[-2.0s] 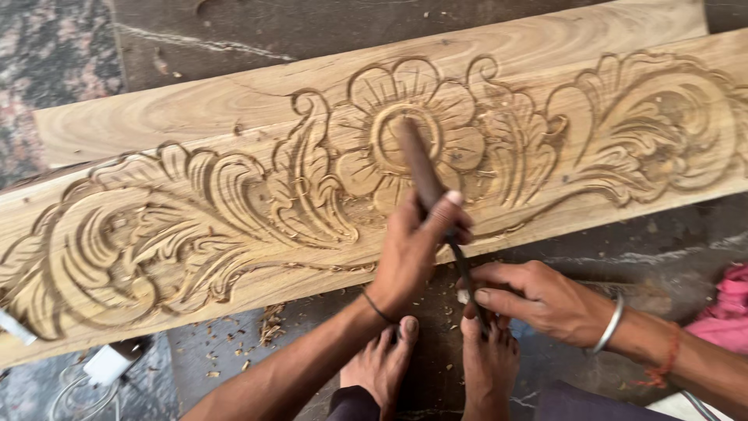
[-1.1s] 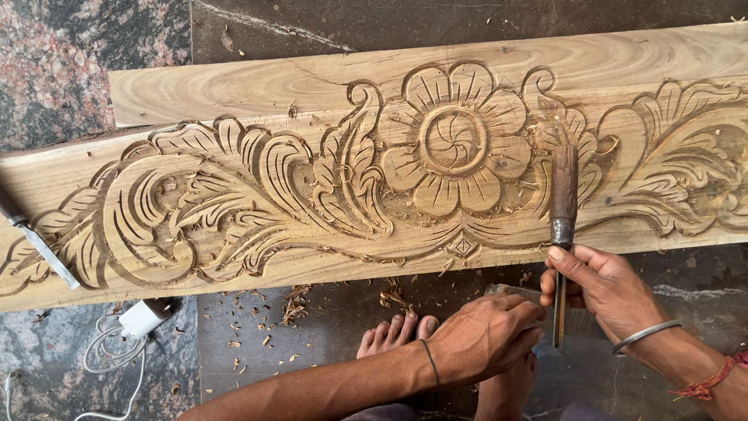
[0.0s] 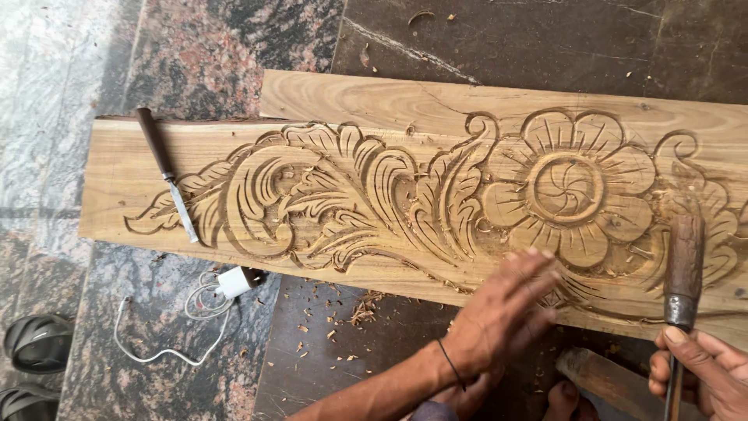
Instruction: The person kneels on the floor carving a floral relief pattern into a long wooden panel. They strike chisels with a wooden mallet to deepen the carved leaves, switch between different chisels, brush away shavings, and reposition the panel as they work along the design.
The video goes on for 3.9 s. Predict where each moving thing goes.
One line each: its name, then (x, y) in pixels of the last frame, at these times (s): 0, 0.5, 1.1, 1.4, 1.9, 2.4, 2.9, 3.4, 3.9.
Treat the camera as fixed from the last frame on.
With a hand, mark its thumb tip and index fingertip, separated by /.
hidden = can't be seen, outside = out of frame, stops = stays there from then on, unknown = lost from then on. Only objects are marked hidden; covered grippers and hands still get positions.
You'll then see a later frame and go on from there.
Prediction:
gouge chisel with thick wooden handle: (680, 310) (697, 313) (601, 283) (565, 254) (574, 249) outside outside hidden outside
wooden block mallet: (619, 386) (619, 386) (593, 397) (608, 407) outside outside outside outside outside
left hand: (555, 314)/(557, 269) (548, 242)/(547, 215) (597, 243)/(610, 255) (554, 210)/(565, 224) (567, 201)/(577, 211) outside outside unknown
right hand: (673, 335)/(659, 347) (697, 331)/(672, 345) (649, 387)/(655, 347) outside/(680, 387) outside outside outside outside outside

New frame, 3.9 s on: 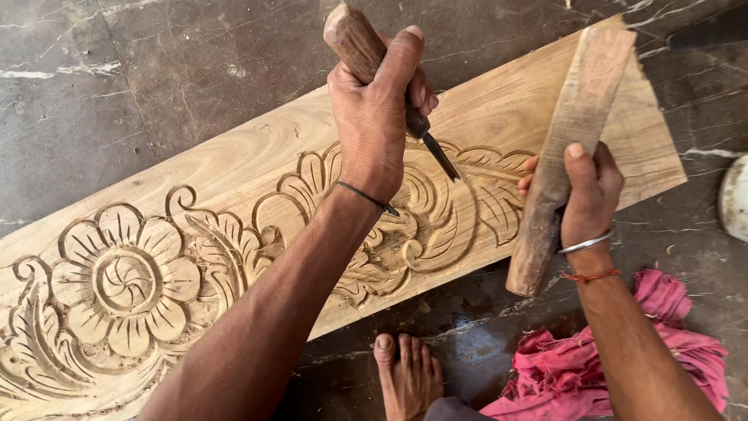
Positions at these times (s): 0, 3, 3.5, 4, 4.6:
gouge chisel with thick wooden handle: (403, 108) hidden hidden (377, 120) (361, 125)
wooden block mallet: (568, 158) hidden hidden hidden (587, 157)
left hand: (412, 28)/(411, 71) (292, 358)/(279, 336) (286, 363)/(270, 345) (388, 141)/(390, 153) (394, 90)/(396, 121)

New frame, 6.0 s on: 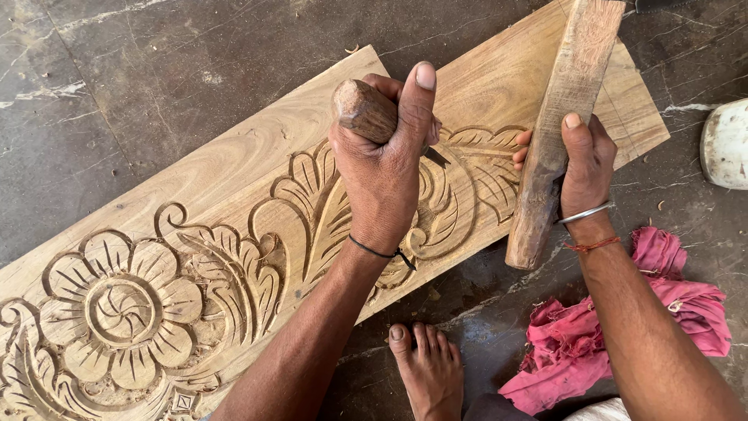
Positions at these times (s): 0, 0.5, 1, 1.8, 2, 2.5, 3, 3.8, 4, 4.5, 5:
gouge chisel with thick wooden handle: (386, 122) (390, 119) (438, 56) (440, 49) (450, 42) (436, 47) (417, 40) (444, 36) (413, 55) (433, 55) (454, 63)
wooden block mallet: (561, 131) (562, 129) (587, 67) hidden hidden hidden (695, 4) hidden hidden hidden hidden
left hand: (424, 79)/(416, 112) (429, 78)/(421, 111) (482, 28)/(457, 53) outside/(463, 42) outside/(472, 15) outside/(461, 26) outside/(431, 35) outside outside/(431, 45) outside/(445, 48) outside/(481, 30)
right hand: (573, 117)/(547, 124) (573, 120)/(547, 126) (523, 141)/(554, 95) (399, 335)/(411, 333) (395, 336)/(408, 324) (395, 331)/(409, 327) stops

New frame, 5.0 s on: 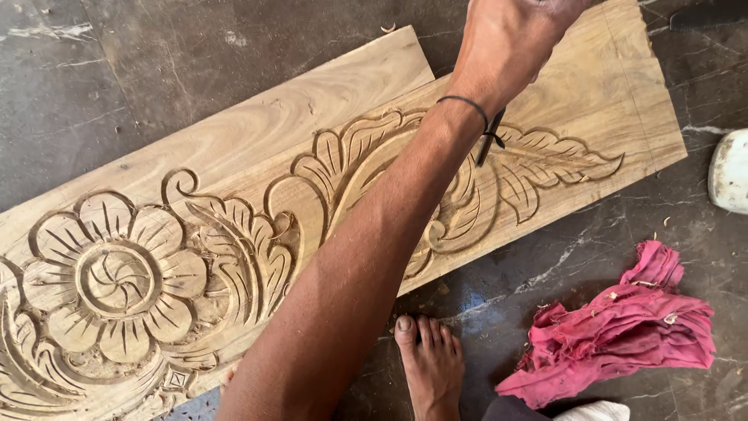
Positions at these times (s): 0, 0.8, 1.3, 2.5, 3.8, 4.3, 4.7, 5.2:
gouge chisel with thick wooden handle: (520, 56) (533, 57) (542, 69) (547, 77) (560, 84) (576, 89) (589, 93) (603, 100)
left hand: outside/(554, 25) (593, 7)/(564, 28) (604, 20)/(566, 22) (604, 48)/(573, 50) (613, 59)/(580, 64) (630, 76)/(604, 77) (639, 87)/(607, 89) (652, 105)/(623, 102)
right hand: (404, 328)/(419, 321) (405, 336)/(411, 317) (404, 332)/(414, 316) (408, 339)/(413, 315) (414, 341)/(416, 319) (416, 345)/(418, 322) stops

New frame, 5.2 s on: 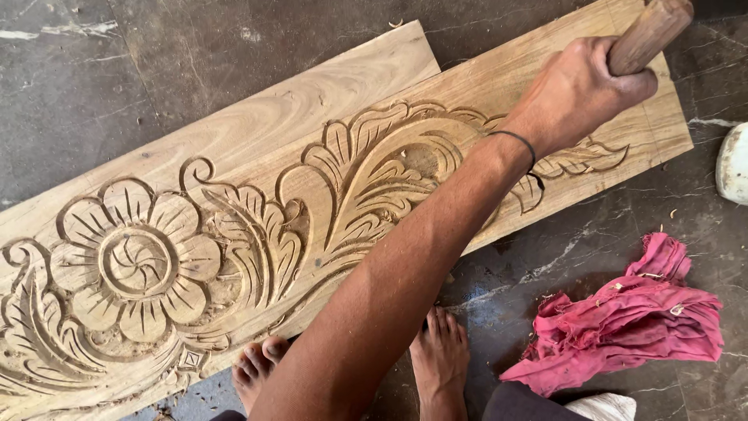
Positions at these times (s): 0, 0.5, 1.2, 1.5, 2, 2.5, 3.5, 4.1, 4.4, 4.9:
gouge chisel with thick wooden handle: (602, 82) (605, 97) (622, 118) (632, 128) (558, 115) (457, 61) (407, 133) stops
wooden block mallet: hidden hidden hidden hidden outside (596, 157) (592, 170) (590, 175) hidden hidden
left hand: (649, 84)/(622, 84) (657, 95)/(627, 94) (669, 128)/(646, 126) (680, 147)/(653, 145) (624, 100)/(611, 94) outside/(471, 14) (480, 200)/(494, 161) (382, 112)/(356, 115) (149, 150)/(152, 146) outside
right hand: (417, 333)/(421, 310) (418, 331)/(422, 309) (419, 333)/(423, 316) (421, 332)/(424, 314) (487, 266)/(503, 237) (570, 166)/(595, 141) (566, 177)/(599, 151) (559, 176)/(592, 152) (383, 294)/(406, 276) (275, 273)/(282, 280)

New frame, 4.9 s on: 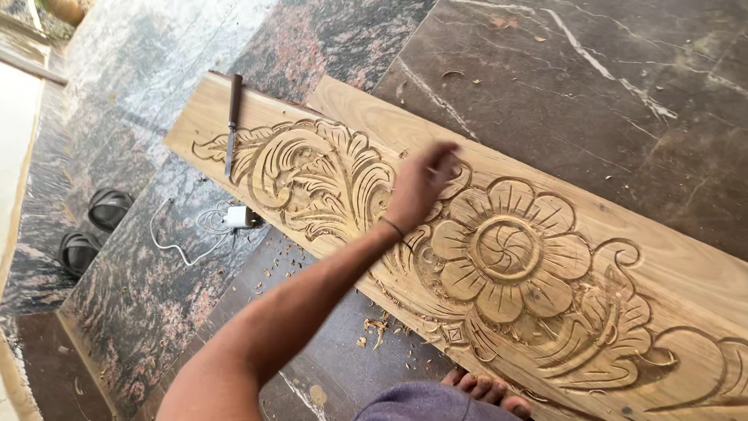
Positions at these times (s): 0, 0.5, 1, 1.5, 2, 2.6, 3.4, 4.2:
flat chisel with slim dark handle: (233, 126) (233, 126) (240, 117) (346, 36) (639, 35) outside outside outside
left hand: (451, 157)/(455, 145) (227, 129)/(216, 127) (243, 131)/(245, 131) (355, 38)/(363, 30) (508, 355)/(540, 325) (487, 405)/(486, 391) outside outside
right hand: (529, 359)/(518, 363) (510, 398)/(495, 400) (516, 405)/(497, 401) (523, 404)/(501, 403) outside outside outside outside

